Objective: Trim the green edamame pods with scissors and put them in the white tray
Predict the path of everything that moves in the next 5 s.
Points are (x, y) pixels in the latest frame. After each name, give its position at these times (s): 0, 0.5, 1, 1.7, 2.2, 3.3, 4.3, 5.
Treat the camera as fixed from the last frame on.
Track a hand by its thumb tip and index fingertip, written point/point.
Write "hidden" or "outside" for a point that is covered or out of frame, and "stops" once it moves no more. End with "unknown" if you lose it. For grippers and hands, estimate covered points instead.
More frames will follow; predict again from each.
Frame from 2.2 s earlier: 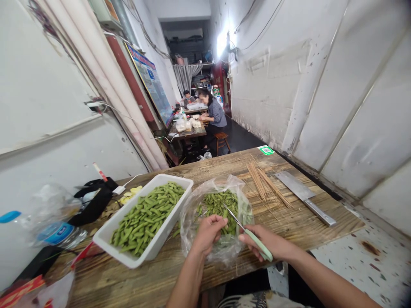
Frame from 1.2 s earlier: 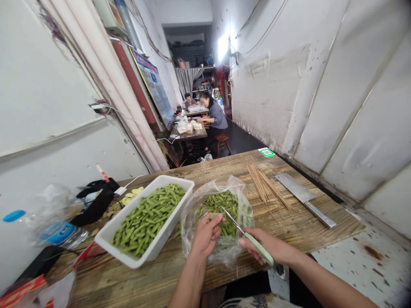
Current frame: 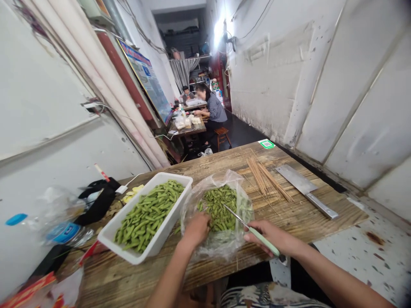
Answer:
scissors with pale green handles: (250, 229) (247, 232) (247, 230) (244, 232) stops
small bunch of green edamame pods: hidden hidden (213, 213) (220, 220) (215, 215) hidden (217, 218) (214, 214)
left hand: (208, 229)/(212, 226) (205, 222)/(209, 210) (216, 214)/(214, 210) (224, 220)/(222, 219) (215, 213)/(210, 217) (208, 224)/(203, 227) (221, 217)/(220, 219) (214, 211)/(209, 218)
right hand: (243, 237)/(252, 241) (241, 242)/(250, 245) (241, 240)/(250, 244) (236, 240)/(245, 243) (237, 239)/(245, 244) (239, 239)/(250, 243) (236, 245)/(245, 246) (237, 238)/(248, 247)

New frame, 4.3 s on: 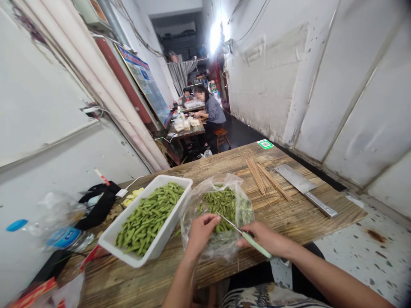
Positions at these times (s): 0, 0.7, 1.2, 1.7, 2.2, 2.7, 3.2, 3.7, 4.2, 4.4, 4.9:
small bunch of green edamame pods: (217, 219) (214, 214) (215, 216) (139, 209) hidden hidden hidden hidden hidden hidden hidden
green edamame pod: hidden hidden hidden hidden hidden hidden (206, 209) (211, 213) (213, 216) (215, 216) (214, 210)
left hand: (221, 217)/(220, 219) (213, 212)/(209, 219) (214, 213)/(211, 219) (145, 205)/(141, 204) (200, 211)/(203, 210) (200, 207)/(201, 202) (206, 206)/(208, 208) (211, 213)/(209, 215) (216, 214)/(216, 213) (218, 214)/(219, 216) (218, 211)/(218, 209)

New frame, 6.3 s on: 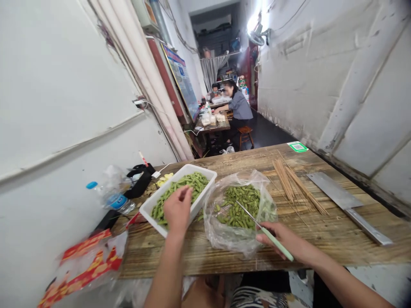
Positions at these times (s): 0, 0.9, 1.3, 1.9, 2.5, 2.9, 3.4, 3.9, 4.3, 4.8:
scissors with pale green handles: (262, 228) (265, 236) (266, 236) (263, 231) (265, 232) (263, 232) (268, 231) (269, 233) (268, 237) (263, 229)
green edamame pod: hidden hidden (225, 211) (236, 214) (236, 211) (239, 210) (172, 181) hidden hidden hidden
left hand: (193, 190)/(191, 187) (219, 218)/(223, 222) (225, 213)/(227, 216) (241, 212)/(241, 219) (238, 209)/(234, 211) (240, 209)/(235, 214) (177, 183)/(175, 181) (231, 220)/(231, 223) (233, 208)/(235, 206) (236, 209)/(238, 213)
right hand: (256, 237)/(260, 239) (259, 244)/(263, 247) (260, 243)/(263, 246) (256, 240)/(260, 244) (259, 240)/(261, 244) (255, 239)/(259, 243) (259, 239)/(259, 233) (262, 240)/(262, 239) (262, 248)/(264, 245) (259, 242)/(259, 232)

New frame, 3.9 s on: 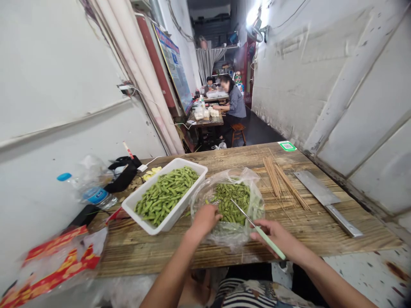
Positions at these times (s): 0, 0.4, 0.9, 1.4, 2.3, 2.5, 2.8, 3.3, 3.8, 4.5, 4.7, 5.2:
scissors with pale green handles: (256, 228) (254, 231) (250, 224) (250, 225) (255, 217) (253, 223) (251, 222) (255, 224) (255, 234) (250, 228) stops
small bunch of green edamame pods: hidden (219, 204) (222, 206) (222, 210) (227, 197) (227, 202) (227, 205) (215, 202) (221, 218) (213, 211) stops
left hand: (220, 215)/(219, 218) (222, 204)/(224, 202) (225, 204)/(227, 209) (229, 211)/(228, 220) (229, 201)/(223, 202) (228, 201)/(224, 199) (230, 204)/(225, 202) (220, 205)/(218, 199) (226, 220)/(229, 217) (226, 209)/(226, 210) (227, 211)/(226, 218) (227, 208)/(227, 209)
right hand: (249, 235)/(249, 233) (249, 242)/(250, 239) (246, 236)/(246, 227) (247, 238)/(249, 229) (248, 229)/(247, 222) (245, 231)/(246, 226) (244, 234)/(246, 230) (246, 230)/(249, 232) (249, 241)/(251, 239) (244, 238)/(244, 229) (243, 243)/(244, 228) (245, 236)/(246, 231)

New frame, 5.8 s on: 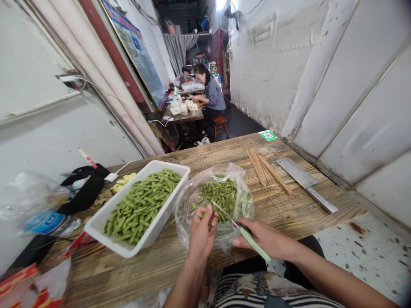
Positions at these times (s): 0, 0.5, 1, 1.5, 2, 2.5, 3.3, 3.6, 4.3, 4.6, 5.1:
scissors with pale green handles: (241, 228) (240, 227) (242, 226) (245, 224) (243, 226) (244, 223) stops
small bunch of green edamame pods: hidden hidden hidden hidden (213, 210) (211, 207) (218, 220) (208, 209) (207, 213) stops
right hand: (235, 244)/(234, 231) (231, 240)/(235, 239) (236, 236)/(240, 236) (239, 234)/(243, 234) (239, 239)/(236, 228) (238, 235)/(240, 233) (239, 234)/(238, 228) (242, 230)/(243, 228) (243, 236)/(240, 227) (242, 235)/(241, 229) (240, 236)/(242, 237)

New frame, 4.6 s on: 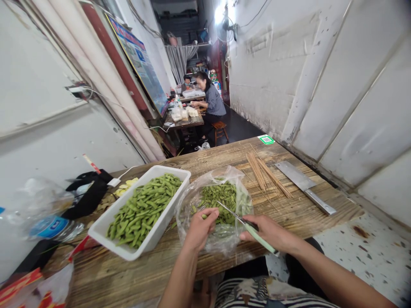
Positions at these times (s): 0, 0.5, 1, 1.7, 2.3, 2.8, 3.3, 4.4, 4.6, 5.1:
scissors with pale green handles: (246, 225) (245, 225) (244, 225) (242, 225) (245, 226) (248, 229) (252, 233) (262, 227) (262, 229) (271, 226)
clear plastic bag of edamame: (215, 209) (215, 209) (215, 209) (215, 209) (215, 209) (215, 209) (215, 209) (213, 207) (213, 209) (214, 189)
small bunch of green edamame pods: (206, 216) (205, 216) (209, 211) (214, 220) hidden hidden hidden hidden hidden hidden
left hand: (221, 211)/(221, 210) (221, 212)/(221, 210) (213, 206)/(214, 206) (221, 212)/(225, 219) (154, 173)/(148, 171) unknown

